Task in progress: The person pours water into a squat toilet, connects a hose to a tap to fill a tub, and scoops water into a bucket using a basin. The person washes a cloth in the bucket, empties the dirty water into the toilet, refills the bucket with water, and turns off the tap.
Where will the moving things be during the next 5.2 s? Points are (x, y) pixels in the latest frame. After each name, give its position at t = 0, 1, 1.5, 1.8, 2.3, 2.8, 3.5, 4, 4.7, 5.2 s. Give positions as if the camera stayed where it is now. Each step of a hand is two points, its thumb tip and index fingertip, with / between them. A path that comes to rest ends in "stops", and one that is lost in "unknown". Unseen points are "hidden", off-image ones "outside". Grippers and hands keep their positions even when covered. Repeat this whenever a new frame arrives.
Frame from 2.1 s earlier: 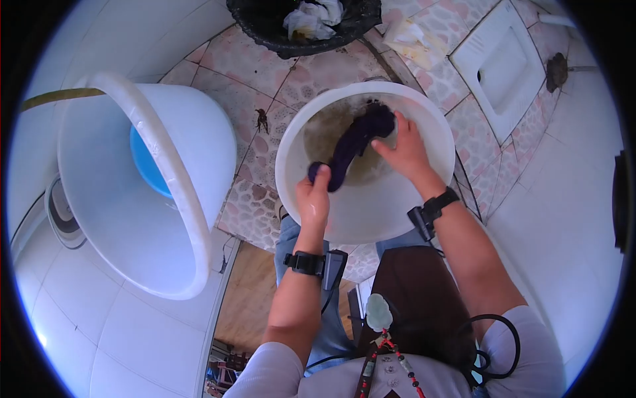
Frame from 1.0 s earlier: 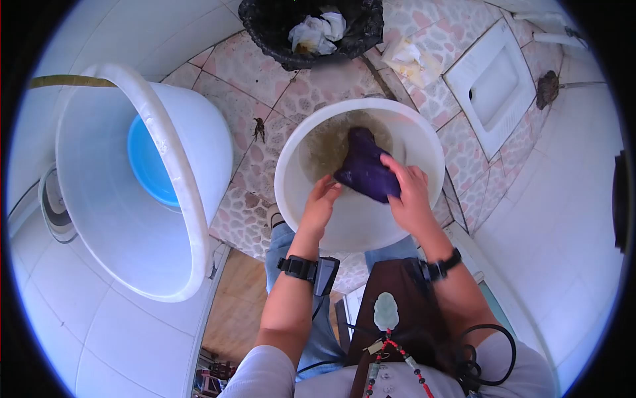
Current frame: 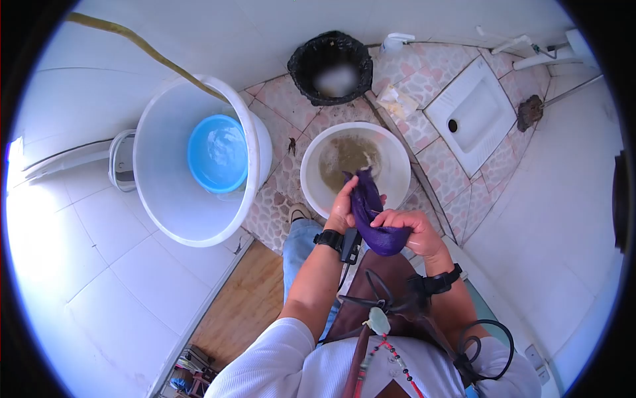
purple cloth: (373, 217) (374, 216) (361, 209) (355, 211) (354, 225) (354, 207) (344, 194) (284, 340) (294, 317) (303, 372)
left hand: (354, 176)/(375, 184) (359, 215)/(371, 210) (369, 236)/(335, 197) (364, 233)/(341, 204) (321, 221)/(364, 217) (375, 226)/(343, 198) (353, 225)/(311, 195) (279, 354)/(267, 335) (262, 298)/(261, 288) (287, 373)/(281, 348)
right hand: (390, 240)/(391, 237) (369, 177)/(364, 170) (340, 193)/(349, 180) (354, 180)/(371, 163) (402, 167)/(348, 142) (330, 159)/(334, 171) (338, 150)/(341, 156) (334, 171)/(352, 165) (232, 244)/(231, 235) (237, 301)/(231, 290)

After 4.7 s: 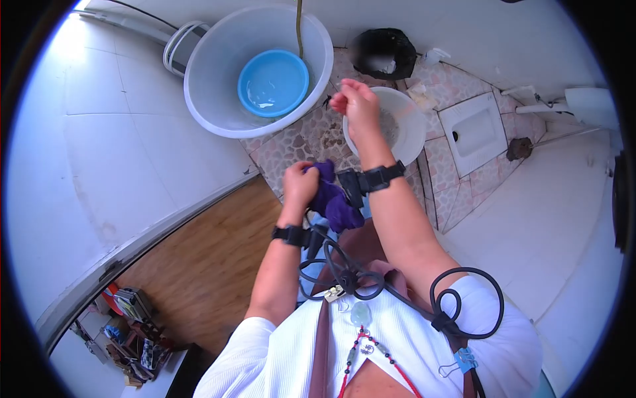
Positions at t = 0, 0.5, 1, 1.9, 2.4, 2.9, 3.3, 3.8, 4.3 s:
purple cloth: (333, 199) (389, 189) (441, 184) (430, 159) (419, 138) (397, 159) (358, 166) (345, 141) (365, 127)
left hand: (313, 168)/(310, 164) (381, 179)/(370, 165) (437, 132)/(433, 134) (512, 175)/(514, 178) (428, 128)/(424, 122) (419, 153)/(416, 144) (344, 117)/(348, 129) (316, 123)/(321, 116) (318, 114)/(311, 102)
right hand: (344, 86)/(342, 83) (427, 54)/(427, 49) (466, 75)/(466, 66) (557, 70)/(559, 66) (565, 60)/(553, 43) (430, 2)/(394, 21) (478, 31)/(457, 31) (420, 160)/(419, 163) (521, 121)/(519, 123)

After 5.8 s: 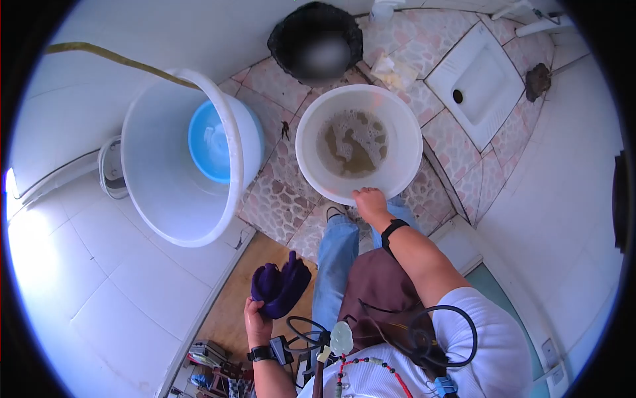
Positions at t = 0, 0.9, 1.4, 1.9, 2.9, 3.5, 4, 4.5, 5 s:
purple cloth: (280, 286) (280, 262) (297, 241) (313, 230) (333, 262) (335, 266) (330, 256) (291, 249) (292, 186)
small white bucket: (359, 145) (532, 161) (528, 139) (520, 132) (533, 165) (535, 190) (492, 181) (306, 163) (289, 203)
left hand: (262, 303)/(261, 295) (275, 288)/(270, 280) (311, 263)/(307, 246) (330, 249)/(327, 233) (340, 276)/(334, 261) (345, 282)/(339, 268) (331, 283)/(321, 267) (265, 295)/(254, 273) (265, 268)/(256, 251)
right hand: (359, 200)/(358, 198) (483, 175)/(481, 170) (505, 138)/(501, 131) (496, 112)/(496, 115) (510, 143)/(511, 136) (514, 153)/(516, 145) (483, 198)/(482, 188) (334, 208)/(333, 207) (341, 223)/(343, 213)

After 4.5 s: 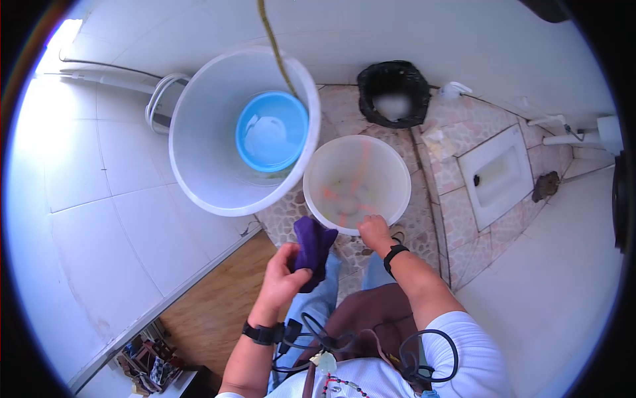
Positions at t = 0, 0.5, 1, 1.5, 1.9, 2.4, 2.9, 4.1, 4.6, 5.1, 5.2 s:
purple cloth: (313, 251) (330, 201) stops
small white bucket: (357, 185) (330, 212) (321, 212) stops
blue plastic basin: (272, 131) (272, 131) (272, 131) (272, 131) (274, 136) (270, 148) (272, 159) (223, 150) (319, 233) (354, 262) (347, 264)
left hand: (310, 273)/(307, 250) (301, 255)/(298, 237) (208, 225)/(209, 219) (209, 170)/(212, 171) (237, 150)/(230, 149) (240, 149)/(237, 150) (240, 167)/(239, 172) (188, 187)/(188, 186) (259, 247)/(258, 245) (304, 262)/(299, 259) (299, 262)/(294, 259)
right hand: (363, 230)/(362, 229) (366, 243)/(368, 237) (279, 185)/(282, 175) (275, 124)/(289, 122) (305, 140)/(320, 138) (307, 141)/(320, 138) (308, 141)/(313, 140) (270, 112)/(280, 107) (389, 206)/(399, 200) (407, 254)/(415, 252) (399, 256)/(406, 254)

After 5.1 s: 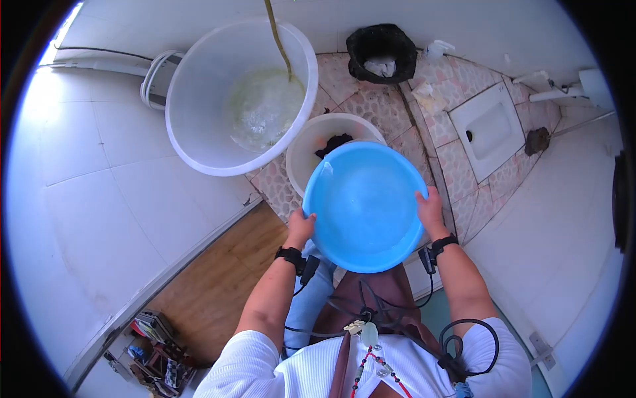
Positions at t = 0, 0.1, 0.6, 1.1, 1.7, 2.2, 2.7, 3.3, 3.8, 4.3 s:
blue plastic basin: (366, 206) (358, 209) (342, 219) (351, 217) (369, 207) (263, 117) (272, 138) (263, 116) (227, 97) (302, 148)
left hand: (314, 213)/(308, 212) (309, 214)/(303, 213) (291, 216)/(286, 216) (295, 218)/(292, 203) (310, 222)/(307, 212) (205, 139)/(200, 128) (235, 150)/(237, 152) (233, 136)/(231, 140) (190, 138)/(188, 141) (251, 207)/(249, 207)
right hand: (417, 193)/(424, 191) (408, 196)/(415, 194) (391, 204)/(397, 202) (400, 187)/(402, 190) (419, 152)/(420, 157) (298, 63)/(306, 62) (300, 114)/(303, 115) (286, 89)/(290, 85) (260, 59)/(266, 53) (363, 103)/(369, 94)

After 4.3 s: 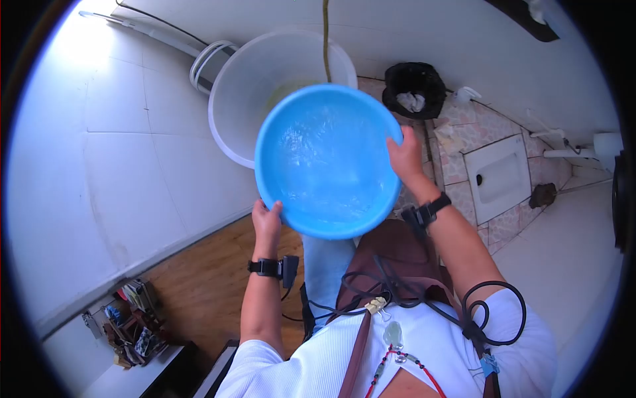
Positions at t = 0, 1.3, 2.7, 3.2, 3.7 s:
blue plastic basin: (330, 161) (366, 218) (275, 108) stops
left hand: (277, 200)/(274, 200) (319, 229)/(321, 234) (254, 283)/(259, 282) unknown
right hand: (389, 136)/(395, 130) (402, 167)/(405, 178) unknown

